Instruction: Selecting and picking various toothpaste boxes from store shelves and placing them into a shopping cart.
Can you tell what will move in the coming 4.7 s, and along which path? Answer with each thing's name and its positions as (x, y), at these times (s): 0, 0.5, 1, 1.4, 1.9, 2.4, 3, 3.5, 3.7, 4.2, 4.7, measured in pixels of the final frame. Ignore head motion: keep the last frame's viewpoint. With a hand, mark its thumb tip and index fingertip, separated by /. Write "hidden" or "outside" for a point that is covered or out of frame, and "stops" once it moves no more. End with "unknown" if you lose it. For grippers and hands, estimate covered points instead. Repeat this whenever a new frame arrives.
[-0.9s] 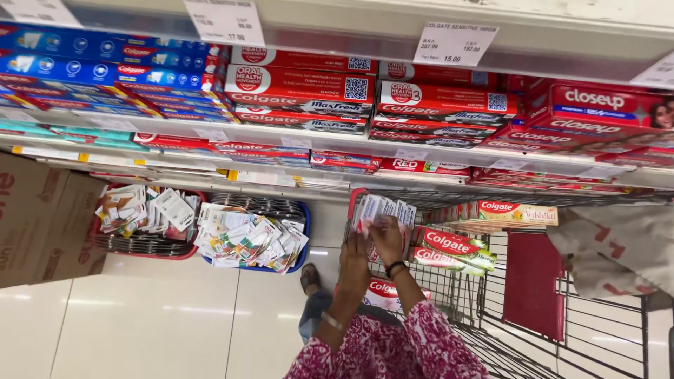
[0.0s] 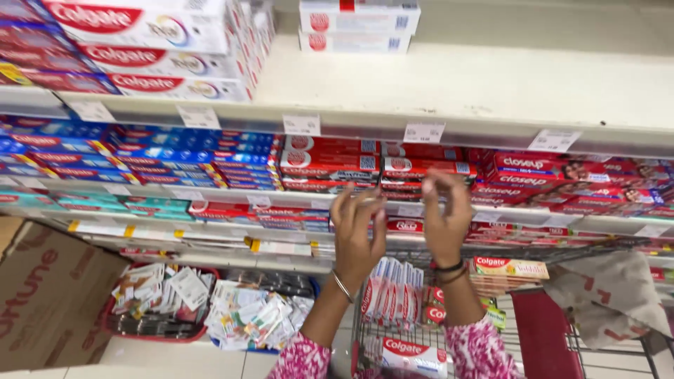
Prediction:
white Colgate Sensitive toothpaste box: (359, 15) (366, 17) (384, 67) (435, 158) (398, 273) (399, 281) (400, 283) hidden hidden hidden hidden
white Colgate Sensitive toothpaste box: (355, 42) (366, 44) (377, 87) (377, 87) (377, 87) (377, 87) (377, 87) (377, 87) (378, 92) (416, 215) (400, 289)
left hand: (380, 213)/(383, 203) (344, 59)/(293, 16) (345, 82)/(312, 47) (390, 178)/(361, 137) (391, 289)/(388, 285) (388, 303)/(391, 280) (386, 284)/(389, 269) (358, 113)/(326, 77) (357, 107)/(311, 76) (402, 238)/(396, 214) (392, 313)/(390, 295)
right hand: (428, 183)/(429, 174) (389, 66)/(440, 3) (420, 96)/(445, 44) (491, 147)/(490, 124) (398, 286)/(402, 279) (398, 297)/(407, 286) (410, 277)/(412, 263) (426, 97)/(445, 72) (414, 103)/(438, 75) (456, 194)/(444, 188) (400, 291)/(412, 282)

